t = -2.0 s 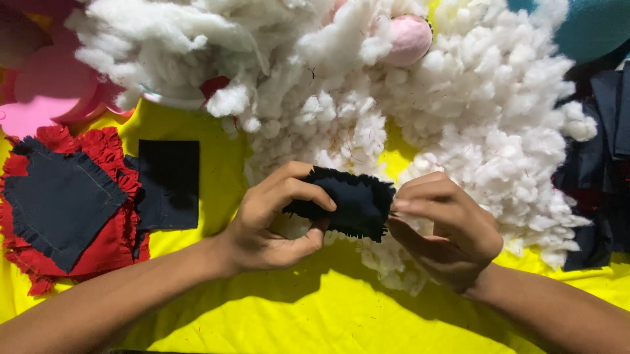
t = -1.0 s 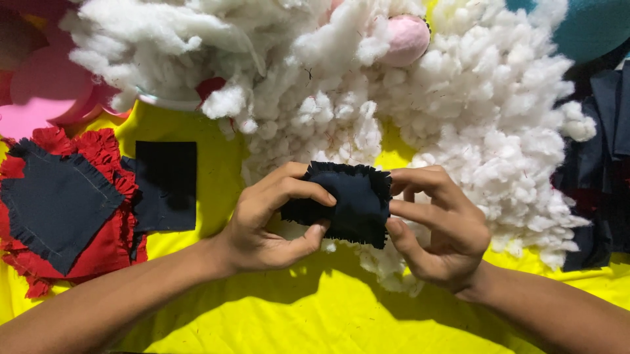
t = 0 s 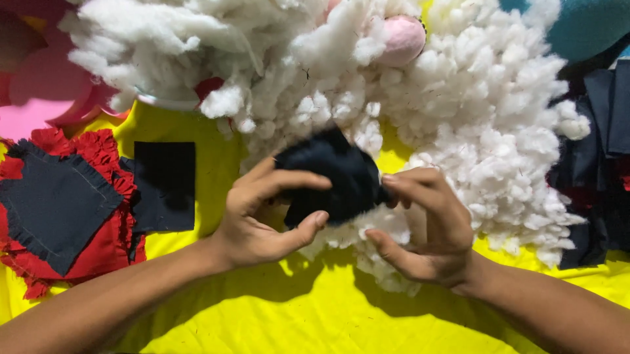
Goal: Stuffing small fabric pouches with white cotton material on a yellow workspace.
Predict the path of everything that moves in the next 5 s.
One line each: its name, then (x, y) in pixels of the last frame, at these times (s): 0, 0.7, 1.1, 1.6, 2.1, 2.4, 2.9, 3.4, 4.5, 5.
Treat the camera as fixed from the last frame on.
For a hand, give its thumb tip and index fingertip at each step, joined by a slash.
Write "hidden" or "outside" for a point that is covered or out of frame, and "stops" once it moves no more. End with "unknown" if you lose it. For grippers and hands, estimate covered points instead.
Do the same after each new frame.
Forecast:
dark navy fringed fabric pouch: (331, 179) (331, 152) (353, 213) (351, 215) (354, 213) (355, 228) (361, 231) (354, 219) (352, 215) (359, 237)
small white cotton tuft: hidden (363, 217) (378, 214) (397, 209) (395, 210) hidden hidden hidden hidden hidden
left hand: (326, 212)/(322, 183) (328, 218)/(316, 166) (333, 239)/(336, 225) (331, 232)/(340, 231) (331, 231)/(340, 229) (329, 247)/(338, 238) (334, 247)/(349, 236) (329, 229)/(338, 215) (326, 223)/(332, 214) (336, 249)/(339, 212)
right hand: (369, 230)/(391, 179) (375, 229)/(374, 217) (402, 220)/(435, 228) (396, 227)/(436, 214) (389, 221)/(402, 208) (378, 242)/(382, 223) (361, 250)/(377, 237) (355, 249)/(377, 233) (365, 241)/(374, 228) (368, 245)/(364, 224)

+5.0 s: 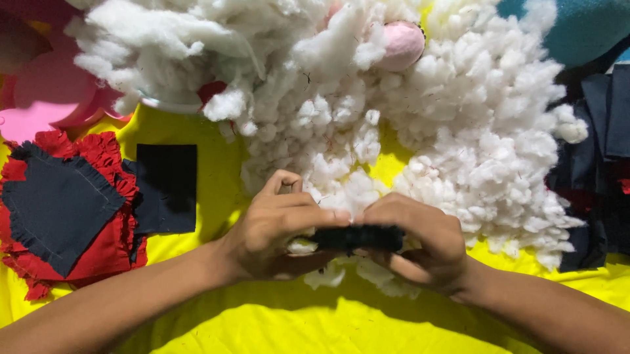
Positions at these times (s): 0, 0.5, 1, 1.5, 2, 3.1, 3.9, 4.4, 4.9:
dark navy fringed fabric pouch: (358, 238) (356, 216) (361, 218) (350, 175) (397, 198) hidden hidden hidden hidden
left hand: (336, 250)/(338, 213) (322, 218)/(306, 205) (339, 239)/(342, 218) (316, 199)/(326, 191) (361, 215)/(383, 200) outside (256, 202)/(244, 199) (277, 195)/(284, 173) (280, 182)/(281, 177)
right hand: (368, 246)/(364, 226) (391, 213)/(392, 198) (382, 230)/(362, 212) (381, 212)/(378, 172) (349, 241)/(350, 209) (354, 235)/(351, 182) (347, 234)/(342, 177) (347, 233)/(342, 180) (347, 229)/(341, 175)

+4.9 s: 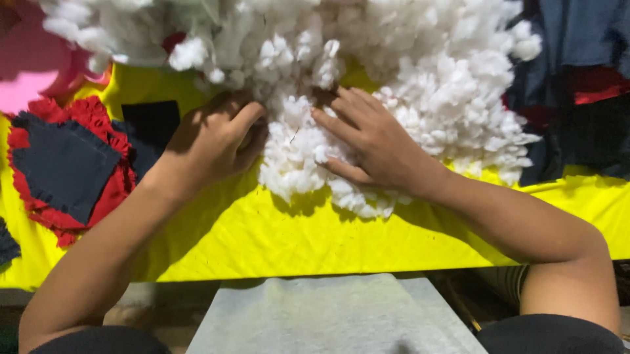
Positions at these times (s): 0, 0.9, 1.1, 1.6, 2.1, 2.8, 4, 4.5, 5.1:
dark navy fringed pouch with visible stitching: (65, 167) (65, 167) (65, 167) (60, 162) outside (270, 93) (302, 88) (304, 86) (296, 96)
left hand: (259, 126)/(259, 121) (260, 126)/(257, 111) (264, 121)/(258, 103) (247, 126)/(230, 100) (244, 130)/(212, 91) (232, 121)/(232, 130) (301, 106)/(283, 73) (304, 105)/(289, 74) (308, 118)/(293, 92)
right hand: (321, 162)/(311, 113) (184, 151)/(169, 133) (117, 159)/(92, 154) (93, 163)/(99, 157) outside (289, 97)/(284, 66) (334, 103)/(351, 91) (343, 91)/(350, 78) (329, 124)/(333, 105)

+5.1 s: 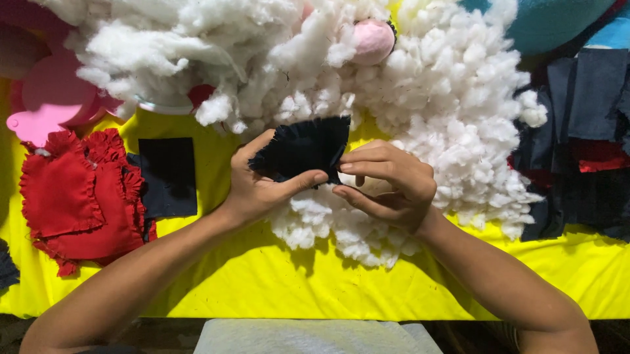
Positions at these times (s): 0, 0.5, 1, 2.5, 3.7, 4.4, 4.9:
dark navy fringed pouch with visible stitching: (305, 150) (302, 165) (307, 163) (338, 158) (319, 173) (325, 202) (319, 203)
left hand: (316, 172)/(303, 147) (321, 181)/(307, 157) (321, 171)/(307, 135) (336, 205)/(326, 215) (327, 228)/(318, 219) (323, 213)/(345, 162) (326, 198)/(349, 160)
right hand: (337, 186)/(342, 172) (339, 178)/(342, 172) (344, 175)/(348, 171) (351, 188)/(350, 197) (337, 206)/(346, 209) (352, 223)/(336, 212) (335, 216)/(321, 211)

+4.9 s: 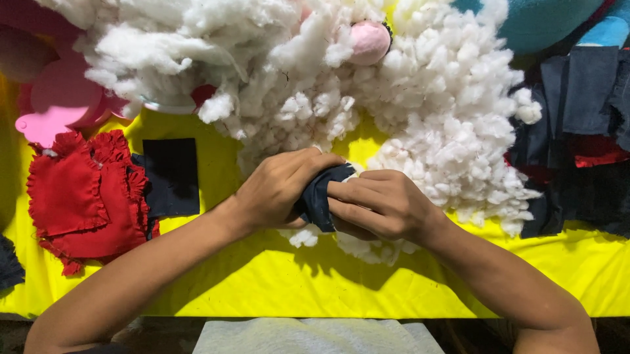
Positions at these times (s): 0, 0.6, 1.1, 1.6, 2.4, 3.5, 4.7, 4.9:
dark navy fringed pouch with visible stitching: (319, 197) (320, 191) (325, 173) (303, 171) (307, 164) (312, 188) (324, 204) (322, 208)
small white cotton tuft: hidden hidden hidden hidden (339, 163) (332, 177) (338, 184) (343, 191)
left hand: (326, 193)/(347, 155) (319, 196)/(346, 152) (326, 191)/(332, 128) (318, 182)/(328, 137) (324, 180)/(319, 127) (303, 207)/(339, 147) (330, 196)/(334, 188) (324, 189)/(331, 184)
right hand: (334, 210)/(321, 206) (333, 207)/(326, 200) (348, 193)/(348, 182) (361, 192)/(360, 169) (351, 170)/(357, 164) (332, 181)/(331, 180) (346, 193)/(344, 188) (351, 202)/(352, 197)

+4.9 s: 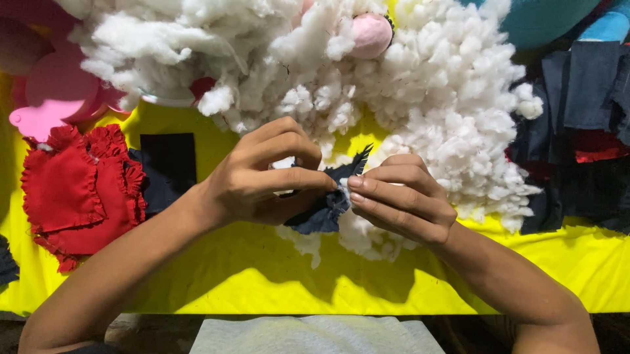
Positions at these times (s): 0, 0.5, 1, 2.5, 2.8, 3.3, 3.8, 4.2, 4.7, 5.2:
dark navy fringed pouch with visible stitching: (323, 203) (310, 210) (314, 209) (314, 212) (315, 216) (313, 206) (312, 215) (318, 227) stops
small white cotton tuft: (344, 186) (343, 196) (342, 206) (347, 206) hidden hidden hidden hidden hidden hidden
left hand: (325, 183)/(332, 179) (324, 188)/(336, 182) (326, 193)/(338, 185) (337, 196)/(342, 187) (340, 194)/(343, 188) (334, 187)/(338, 173) (339, 192)/(345, 178) (343, 203)/(350, 194) (344, 205)/(353, 199) (342, 208)/(353, 196)
right hand: (352, 197)/(353, 192) (334, 209)/(345, 200) (342, 211)/(354, 199) (340, 217)/(368, 204) (337, 223)/(348, 204) (334, 213)/(342, 197) (331, 198)/(350, 200) (328, 199)/(345, 206) (340, 206)/(342, 207) (332, 210)/(344, 207)

